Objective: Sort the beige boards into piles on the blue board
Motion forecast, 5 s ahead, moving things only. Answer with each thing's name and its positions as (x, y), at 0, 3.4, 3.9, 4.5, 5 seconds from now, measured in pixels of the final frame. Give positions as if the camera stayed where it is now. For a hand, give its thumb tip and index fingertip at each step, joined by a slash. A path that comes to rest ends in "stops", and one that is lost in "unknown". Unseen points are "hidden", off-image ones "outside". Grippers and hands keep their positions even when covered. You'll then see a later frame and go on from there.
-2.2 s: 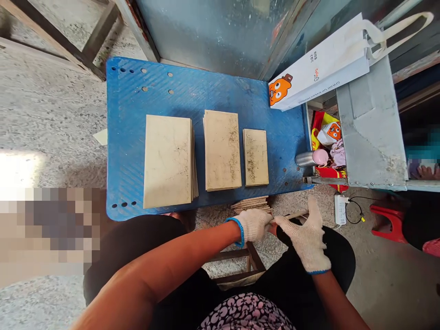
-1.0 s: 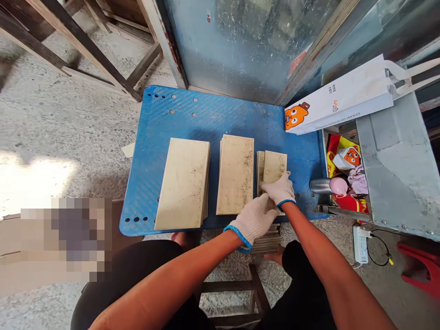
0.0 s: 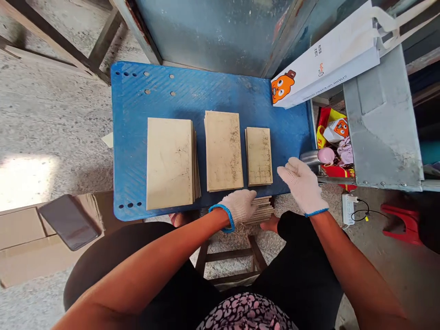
small beige board: hidden (287, 232) (297, 188) (264, 153) (259, 154)
left hand: (255, 207)/(254, 201) (309, 280)/(280, 272) (300, 205)/(288, 208) (273, 233)/(274, 225) (271, 227)/(272, 222)

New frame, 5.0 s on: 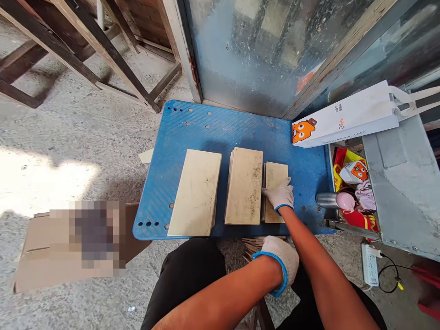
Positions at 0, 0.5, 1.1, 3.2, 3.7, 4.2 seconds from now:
right hand: (263, 191)/(290, 179) (263, 189)/(291, 179) (269, 183)/(294, 175) (290, 281)/(288, 281) unknown

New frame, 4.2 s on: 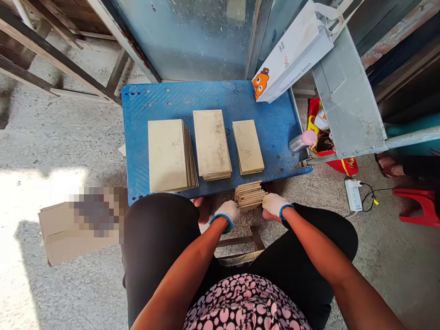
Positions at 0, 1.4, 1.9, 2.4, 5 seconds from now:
small beige board: hidden hidden (251, 173) (259, 147) (248, 146)

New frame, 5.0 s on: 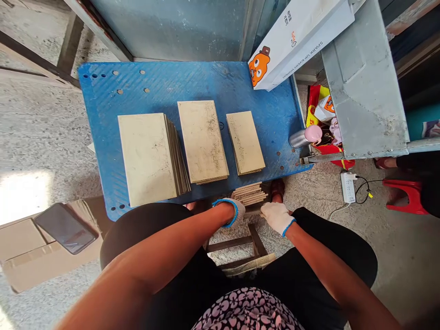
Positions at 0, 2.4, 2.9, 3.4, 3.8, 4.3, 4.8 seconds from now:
small beige board: (253, 210) (242, 137) stops
small beige board: hidden hidden hidden hidden hidden (252, 213) (262, 207)
right hand: (263, 215)/(265, 216) (231, 148)/(255, 125) (241, 137)/(262, 125) (267, 198)/(266, 199) (263, 205)/(264, 208) (261, 216)/(262, 216) (277, 202)/(279, 202)

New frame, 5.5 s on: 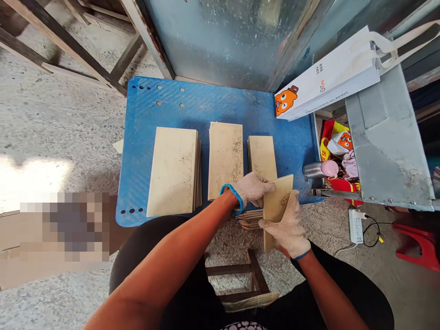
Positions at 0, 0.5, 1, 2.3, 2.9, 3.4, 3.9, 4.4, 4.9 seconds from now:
small beige board: (277, 207) (276, 164) (258, 160) (266, 164) (266, 164) (266, 164) (266, 164) (266, 164) hidden
small beige board: hidden hidden hidden hidden (264, 233) (281, 234) (286, 203) (281, 188) (268, 163)
right hand: (261, 222)/(293, 193) (265, 174)/(290, 154) (250, 166)/(276, 147) (276, 232)/(272, 230) (272, 239)/(270, 238) (304, 230)/(303, 232) (282, 215)/(292, 192) (267, 202)/(292, 177) (253, 170)/(281, 151)

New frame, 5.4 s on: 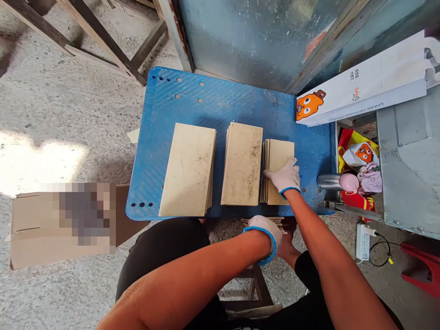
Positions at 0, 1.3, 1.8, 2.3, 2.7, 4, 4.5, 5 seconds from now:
small beige board: hidden hidden (272, 239) (288, 245) (297, 217) (276, 166) (279, 168) (279, 169)
left hand: (269, 249)/(273, 244) (266, 244)/(270, 235) (262, 242)/(269, 234) (284, 253)/(284, 244) (308, 206)/(299, 210) unknown
right hand: (265, 173)/(294, 160) (290, 230)/(287, 228) (281, 245)/(278, 240) (305, 253)/(299, 249) (313, 219)/(324, 198) (273, 172)/(297, 163) (299, 198)/(302, 192) (281, 235)/(278, 229)

